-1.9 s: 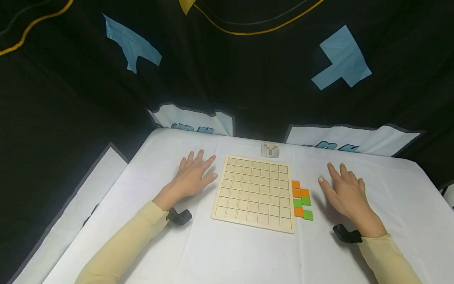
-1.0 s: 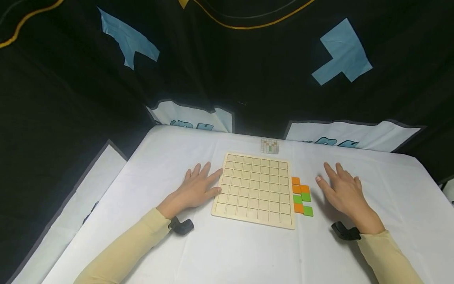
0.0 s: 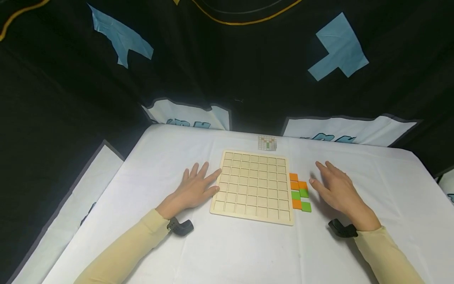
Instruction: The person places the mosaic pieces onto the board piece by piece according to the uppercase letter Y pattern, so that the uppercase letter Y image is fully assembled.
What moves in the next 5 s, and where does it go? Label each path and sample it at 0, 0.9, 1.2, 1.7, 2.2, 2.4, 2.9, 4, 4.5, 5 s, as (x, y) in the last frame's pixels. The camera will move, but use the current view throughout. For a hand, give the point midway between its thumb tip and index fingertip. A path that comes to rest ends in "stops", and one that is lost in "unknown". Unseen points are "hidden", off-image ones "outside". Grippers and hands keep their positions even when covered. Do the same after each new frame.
green square mosaic tile: (304, 193) (304, 193) (304, 193) (303, 194) (304, 194) (303, 195) (305, 197) (304, 194) (298, 187) (282, 185)
right hand: (307, 171) (301, 185) (298, 189) (296, 194) (295, 194) (295, 195) (297, 198) (296, 194) (289, 187) (275, 185)

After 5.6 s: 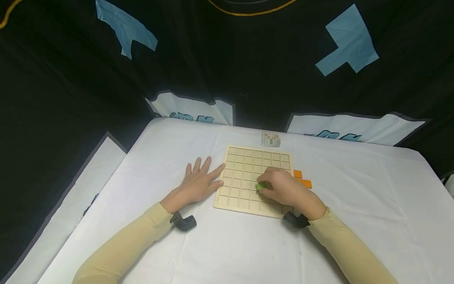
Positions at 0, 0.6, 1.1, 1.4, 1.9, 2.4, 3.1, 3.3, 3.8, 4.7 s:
green square mosaic tile: (260, 186) (255, 192) stops
right hand: (255, 188) (248, 192) (247, 194) (247, 194) (247, 194) (248, 193) (271, 181) (282, 181) (293, 187) (291, 191)

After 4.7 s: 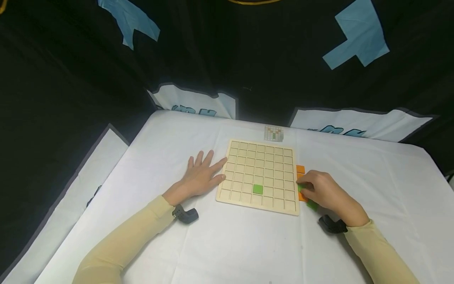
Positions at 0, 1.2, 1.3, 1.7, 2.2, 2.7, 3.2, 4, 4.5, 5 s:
green square mosaic tile: (301, 188) (301, 188) (301, 188) (301, 188) (301, 188) (300, 185) (294, 182) (273, 178) (263, 178) (258, 179)
right hand: (293, 186) (293, 187) (293, 187) (293, 188) (293, 188) (292, 184) (287, 182) (267, 178) (258, 178) (252, 179)

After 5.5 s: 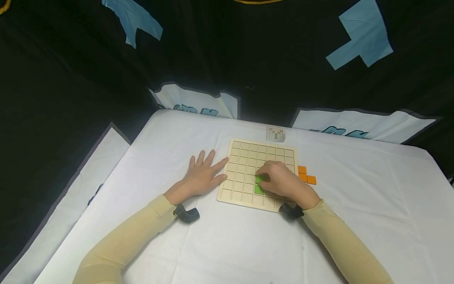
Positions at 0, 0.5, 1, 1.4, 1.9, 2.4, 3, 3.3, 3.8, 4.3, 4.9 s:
right hand: (253, 179) (253, 179) (253, 179) (252, 178) (254, 178) (266, 177) (293, 186) (304, 194) (307, 203) stops

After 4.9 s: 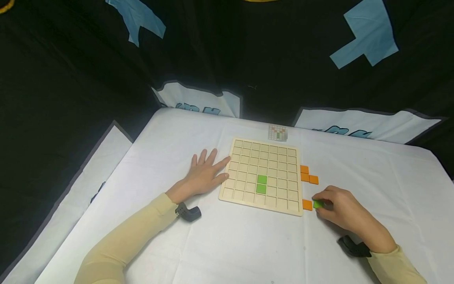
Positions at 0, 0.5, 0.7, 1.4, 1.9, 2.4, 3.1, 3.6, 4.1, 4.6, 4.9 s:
green square mosaic tile: (318, 204) (318, 204) (318, 204) (314, 194) (294, 180) (274, 172) (263, 171) stops
right hand: (308, 204) (308, 204) (308, 203) (306, 194) (287, 180) (268, 172) (257, 170) stops

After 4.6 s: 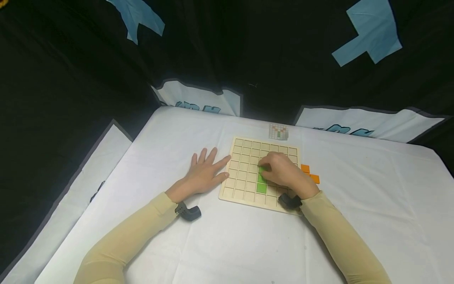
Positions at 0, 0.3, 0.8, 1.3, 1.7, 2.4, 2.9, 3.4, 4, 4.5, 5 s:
right hand: (255, 169) (255, 168) (255, 169) (255, 168) (255, 168) (255, 167) (261, 165) (275, 164) (295, 170) (307, 176) (305, 177)

